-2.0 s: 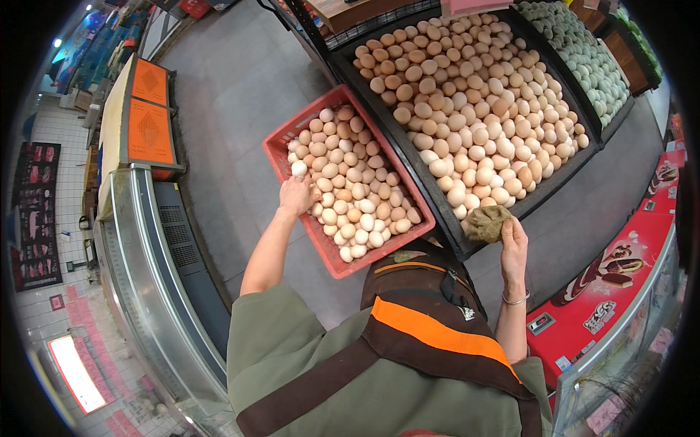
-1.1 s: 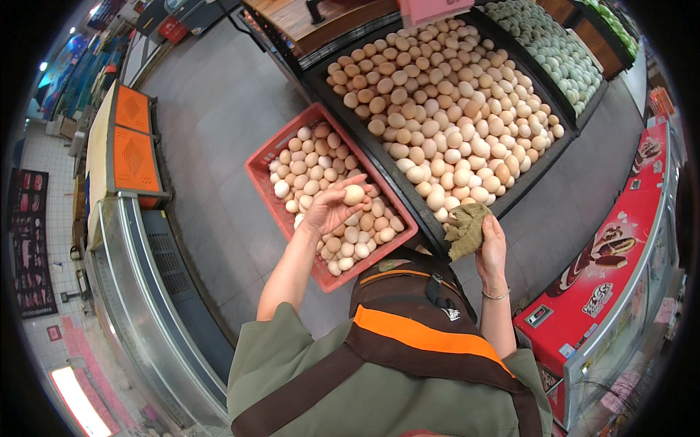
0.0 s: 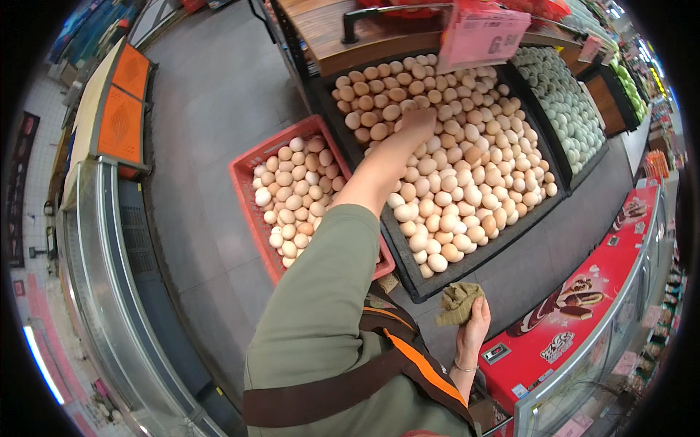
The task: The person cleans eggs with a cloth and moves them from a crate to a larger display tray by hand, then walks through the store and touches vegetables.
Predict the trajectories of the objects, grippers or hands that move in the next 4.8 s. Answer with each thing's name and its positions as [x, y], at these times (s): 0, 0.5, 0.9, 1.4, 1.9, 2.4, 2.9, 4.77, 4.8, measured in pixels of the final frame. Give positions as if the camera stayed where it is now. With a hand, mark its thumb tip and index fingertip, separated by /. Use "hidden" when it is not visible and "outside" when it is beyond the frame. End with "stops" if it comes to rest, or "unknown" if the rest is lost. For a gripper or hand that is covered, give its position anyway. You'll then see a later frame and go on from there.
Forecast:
olive green cloth: [458, 303] [451, 287] [437, 284] [432, 283] [441, 293] [449, 302] [449, 301] [404, 249] [404, 244]
white egg: [262, 197] [262, 197] [273, 197] [289, 197] [412, 131] hidden hidden hidden hidden
left hand: [427, 124]/[430, 118] [367, 158]/[369, 147] [269, 192]/[268, 184] [286, 186]/[301, 182] [419, 140]/[414, 128] [438, 127]/[431, 107] [428, 113]/[419, 97] [402, 250]/[398, 230] [403, 250]/[400, 230]
right hand: [481, 296]/[471, 289] [475, 278]/[464, 269] [460, 271]/[448, 263] [453, 271]/[440, 264] unknown

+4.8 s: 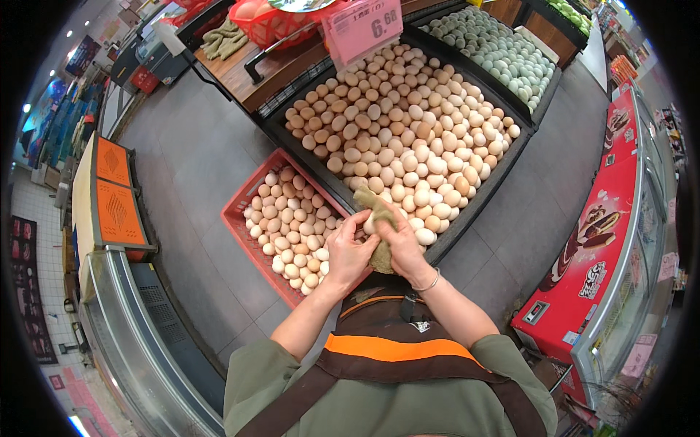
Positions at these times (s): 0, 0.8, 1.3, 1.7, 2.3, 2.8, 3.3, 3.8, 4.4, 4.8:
olive green cloth: [378, 224] [407, 225] [408, 219] [412, 242] [434, 259] [435, 241] [449, 230] [392, 221] [397, 208] [413, 206]
pale beige egg: [371, 224] [394, 215] [399, 223] [393, 209] [323, 138] [340, 148] [340, 148] [340, 148] hidden hidden
light tan egg: hidden hidden hidden hidden hidden hidden [278, 223] [313, 217] [348, 217] [378, 216]
left hand: [379, 230]/[370, 213] [395, 228]/[389, 201] [395, 234]/[401, 210] [395, 219]/[387, 201] [343, 155]/[332, 143] [341, 161]/[322, 143] [285, 223]/[272, 233] [321, 223]/[304, 212] [398, 226]/[388, 205] [408, 223]/[402, 201]
right hand: [384, 212]/[374, 201] [412, 207]/[398, 197] [415, 211]/[403, 200] [421, 224]/[411, 218] [444, 243]/[435, 237] [455, 221]/[438, 214] [477, 219]/[465, 213] [401, 223]/[395, 210] [393, 224]/[392, 202] [410, 211]/[407, 195]

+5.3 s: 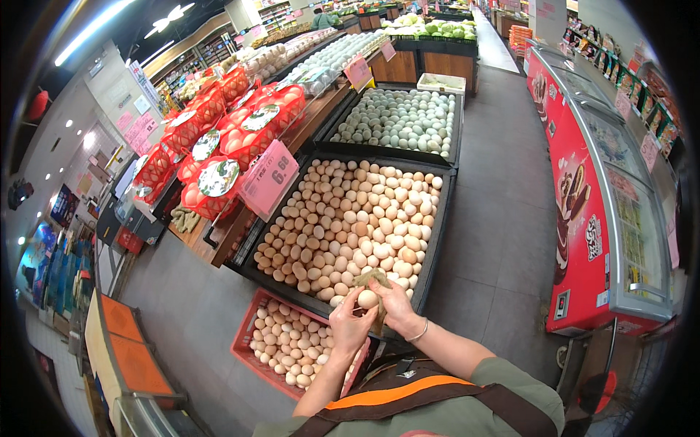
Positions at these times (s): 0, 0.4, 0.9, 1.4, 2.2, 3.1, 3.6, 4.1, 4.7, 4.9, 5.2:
olive green cloth: [375, 293] [390, 283] [366, 292] [357, 289] [366, 281] [364, 298] [378, 298] [389, 289] [364, 303] [379, 312] [383, 310]
light tan egg: [367, 298] [343, 286] [355, 296] [363, 303] [369, 304] hidden hidden [355, 293] [357, 308] stops
left hand: [374, 305]/[361, 287] [331, 284]/[345, 266] [339, 289]/[352, 281] [345, 291]/[359, 284] [349, 297]/[365, 297] [349, 296]/[363, 304] [351, 285]/[373, 282] [335, 285]/[365, 282] [346, 298]/[356, 290] stops
right hand: [372, 279]/[365, 278] [399, 268]/[382, 267] [355, 283]/[353, 278] [354, 290]/[355, 286] [362, 285]/[358, 278] [360, 306]/[354, 295] [374, 299]/[368, 282] [392, 260]/[372, 263] [358, 287]/[349, 282] [369, 282]/[362, 276] [363, 301]/[357, 292]

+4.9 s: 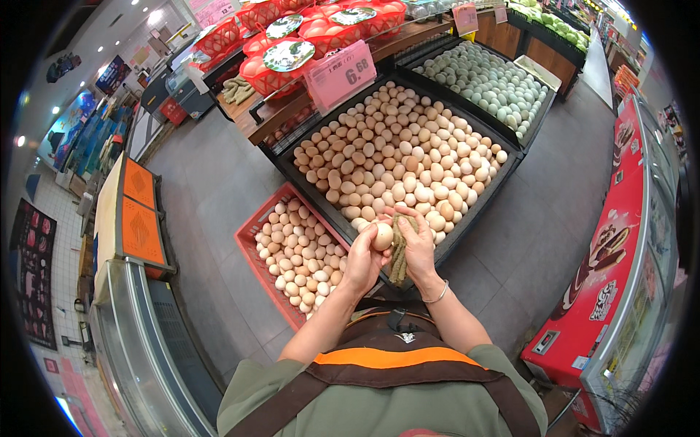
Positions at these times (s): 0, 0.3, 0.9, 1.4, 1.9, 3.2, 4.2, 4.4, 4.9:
olive green cloth: [398, 251] [403, 252] [405, 252] [404, 249] [390, 239] [382, 273] [408, 287] [421, 286] [419, 285]
light tan egg: [381, 236] [376, 237] [379, 240] [378, 239] [375, 238] [374, 245] [313, 181] stops
left hand: [372, 224]/[390, 222] [368, 226]/[385, 225] [375, 230]/[390, 231] [375, 231]/[388, 231] [385, 247]/[387, 219] [382, 255]/[380, 238] [337, 209]/[330, 200] [306, 229]/[303, 227] [303, 289]/[301, 276]
right hand: [402, 217]/[397, 208] [389, 233]/[386, 222] [387, 240]/[385, 229] [387, 242]/[384, 227] [392, 228]/[388, 208] [388, 233]/[375, 228] [425, 256]/[409, 254] [441, 244]/[414, 248] [433, 258]/[420, 268]

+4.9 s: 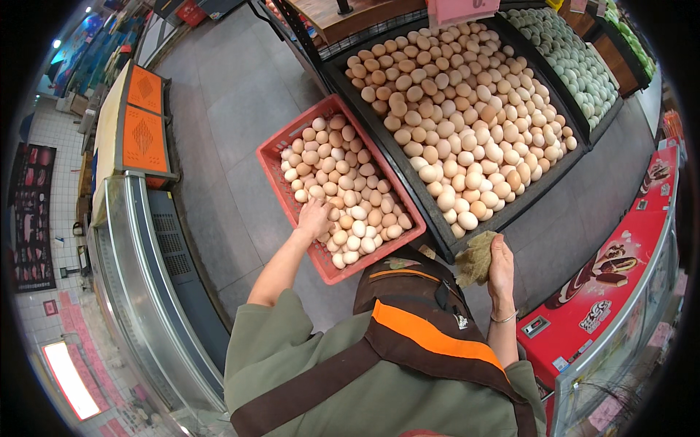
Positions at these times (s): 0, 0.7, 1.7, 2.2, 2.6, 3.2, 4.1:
olive green cloth: [476, 258] [446, 232] [451, 232] [474, 255] [477, 249] [477, 242] [471, 243]
off-white egg: hidden [356, 207] [453, 214] [375, 108] [372, 110] hidden hidden
left hand: [331, 222]/[332, 206] [356, 219]/[354, 199] [449, 221]/[451, 200] [382, 111]/[372, 103] [363, 108]/[358, 96] [329, 237]/[319, 213] [328, 232]/[319, 208]
right hand: [499, 234]/[480, 239] [463, 221]/[446, 214] [466, 201]/[453, 190] [492, 239]/[483, 230] [504, 232]/[489, 222] [504, 221]/[485, 216] [496, 220]/[479, 215]

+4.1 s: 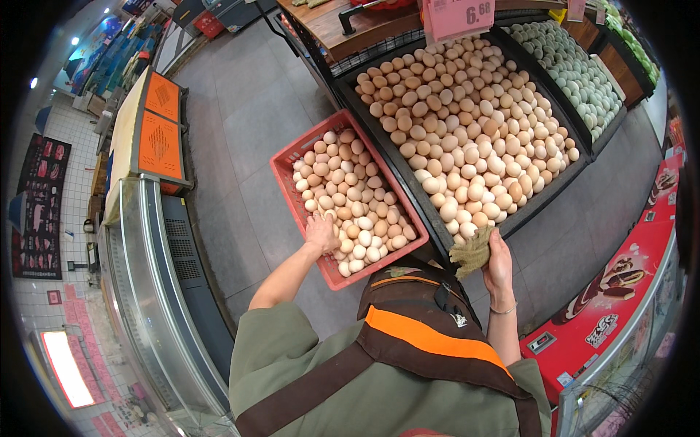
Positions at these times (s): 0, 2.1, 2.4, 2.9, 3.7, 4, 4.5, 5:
olive green cloth: [471, 252] [488, 250] [480, 242] [470, 252] [463, 248] [448, 257] [496, 278] [503, 290]
cream egg: [329, 216] [425, 106] hidden hidden hidden hidden hidden hidden
white egg with a dark speck: hidden hidden hidden hidden [321, 198] [440, 218] [503, 242] [515, 258]
left hand: [335, 242]/[328, 218] [428, 103]/[433, 97] [335, 148]/[329, 146] [321, 227]/[323, 210] [328, 202]/[320, 191] [437, 223]/[441, 206] [499, 253]/[503, 232] [510, 270]/[520, 247]
right hand: [496, 229]/[479, 225] [518, 243]/[501, 235] [509, 234]/[497, 228] [497, 234]/[482, 229] [466, 231]/[462, 233] [450, 226]/[449, 214] [511, 253]/[509, 244] [522, 267]/[520, 258]

